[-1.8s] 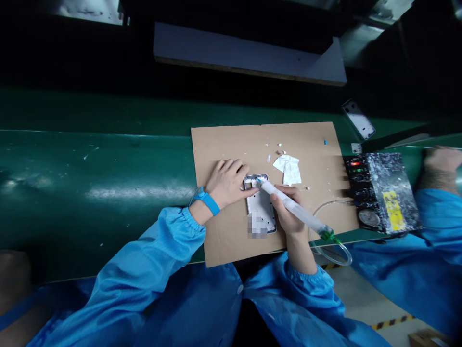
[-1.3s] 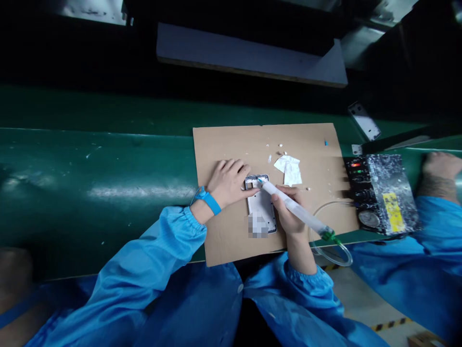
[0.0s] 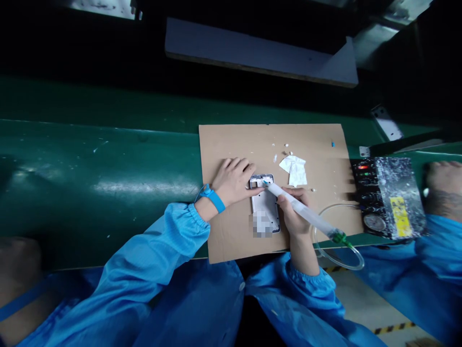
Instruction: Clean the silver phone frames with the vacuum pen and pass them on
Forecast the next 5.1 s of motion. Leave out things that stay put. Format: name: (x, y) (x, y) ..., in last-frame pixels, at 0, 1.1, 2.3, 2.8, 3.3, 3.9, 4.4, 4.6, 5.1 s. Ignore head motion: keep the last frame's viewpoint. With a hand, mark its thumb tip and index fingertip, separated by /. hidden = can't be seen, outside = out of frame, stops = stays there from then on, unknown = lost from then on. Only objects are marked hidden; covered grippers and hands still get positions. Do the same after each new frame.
silver phone frame: (265, 205) (266, 204) (266, 204) (266, 204) (266, 204) (266, 205) (266, 205) (265, 205) (257, 196)
left hand: (261, 187)/(252, 173) (262, 188)/(252, 173) (262, 187)/(252, 171) (262, 187)/(252, 171) (262, 187)/(253, 172) (262, 188)/(254, 171) (262, 187)/(254, 171) (261, 187)/(253, 172) (254, 175)/(244, 162)
right hand: (277, 195)/(281, 193) (278, 194)/(283, 193) (267, 200)/(277, 192) (360, 165)/(353, 183) (292, 190)/(297, 191) (269, 191)/(280, 179) (274, 194)/(279, 191) (275, 194)/(280, 192) (286, 190)/(287, 189)

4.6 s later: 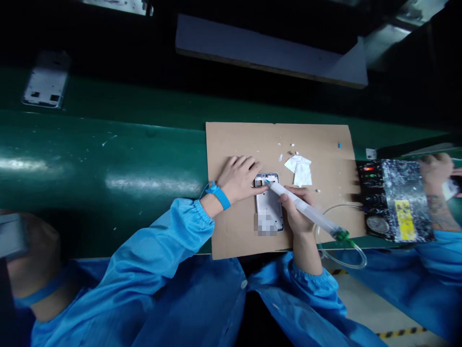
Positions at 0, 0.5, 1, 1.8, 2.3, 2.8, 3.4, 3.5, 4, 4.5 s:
white syringe-shaped vacuum pen with green cap: (305, 209) (314, 210) (311, 209) (321, 218) (319, 210) (325, 220) (322, 226) (318, 223) (310, 220) (310, 220)
silver phone frame: (269, 204) (260, 195) (216, 94) stops
silver phone frame: (47, 80) (47, 80) (47, 80) (155, 92) (284, 205) (299, 216) (291, 221) stops
left hand: (266, 186)/(258, 171) (259, 174)/(249, 161) (168, 114)/(161, 109) (154, 115)/(123, 93) (233, 193)/(245, 167) (262, 193)/(270, 170) (267, 203)/(270, 181) stops
right hand: (280, 194)/(284, 191) (292, 190)/(292, 189) (291, 190)/(289, 188) (310, 199)/(301, 192) (310, 197)/(307, 186) (313, 200)/(308, 195) (304, 209)/(300, 202) (298, 207)/(295, 201) (289, 203)/(288, 199) (289, 203)/(286, 198)

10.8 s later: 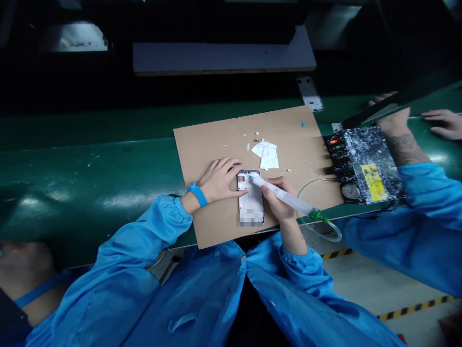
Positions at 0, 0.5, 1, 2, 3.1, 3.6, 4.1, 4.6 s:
white syringe-shaped vacuum pen with green cap: (284, 197) (284, 197) (283, 196) (281, 194) (295, 194) (288, 196) (304, 203) (279, 197)
silver phone frame: (250, 199) (250, 199) (250, 198) (251, 198) (190, 125) (174, 88) stops
left hand: (246, 191)/(245, 171) (246, 191)/(244, 171) (245, 191)/(245, 170) (245, 191)/(243, 171) (175, 121)/(165, 110) (178, 145)/(171, 136) (184, 165)/(174, 157) (186, 164)/(177, 158)
right hand: (260, 185)/(264, 185) (260, 185)/(263, 183) (259, 185)/(262, 183) (259, 184)/(262, 182) (275, 177)/(274, 176) (271, 181)/(270, 179) (300, 190)/(284, 183) (275, 192)/(268, 177)

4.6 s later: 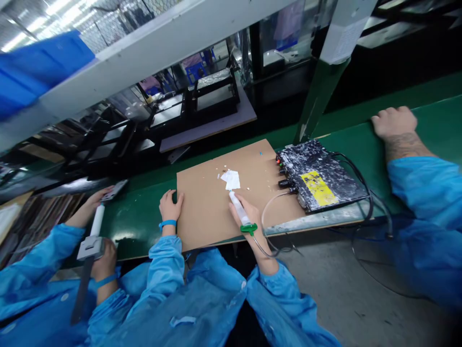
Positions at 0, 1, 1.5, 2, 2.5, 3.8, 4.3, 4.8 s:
white syringe-shaped vacuum pen with green cap: (240, 211) (257, 212) (250, 210) (286, 203) (287, 200) hidden hidden (240, 203)
silver phone frame: (115, 190) (140, 173) (174, 208) (187, 208) (181, 215) stops
left hand: (181, 194)/(178, 191) (148, 177)/(135, 176) (199, 208)/(198, 188) (221, 197)/(216, 186) (219, 202)/(212, 196) stops
right hand: (231, 206)/(231, 196) (242, 206)/(250, 199) (234, 205)/(243, 197) (323, 122)/(325, 133) (343, 134)/(350, 143) unknown

